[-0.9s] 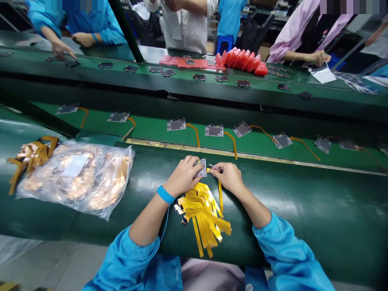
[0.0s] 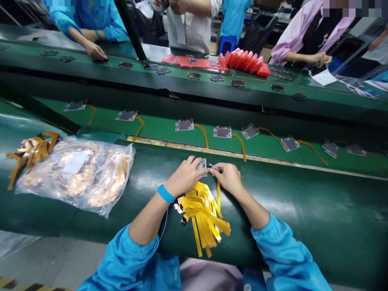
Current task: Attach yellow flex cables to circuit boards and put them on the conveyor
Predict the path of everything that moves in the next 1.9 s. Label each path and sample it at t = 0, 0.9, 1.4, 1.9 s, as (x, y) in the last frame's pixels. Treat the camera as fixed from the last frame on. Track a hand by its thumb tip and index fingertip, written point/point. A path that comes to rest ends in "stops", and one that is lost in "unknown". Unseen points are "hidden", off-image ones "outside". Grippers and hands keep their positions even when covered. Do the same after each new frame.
small dark metal tool: (216, 169) (215, 166) (214, 163) (218, 159)
left hand: (201, 175)/(210, 170) (199, 175)/(208, 172) (198, 174)/(206, 167) (190, 174)/(200, 166)
right hand: (211, 170)/(211, 172) (209, 167)/(209, 169) (215, 162)/(216, 166) (220, 156)/(219, 162)

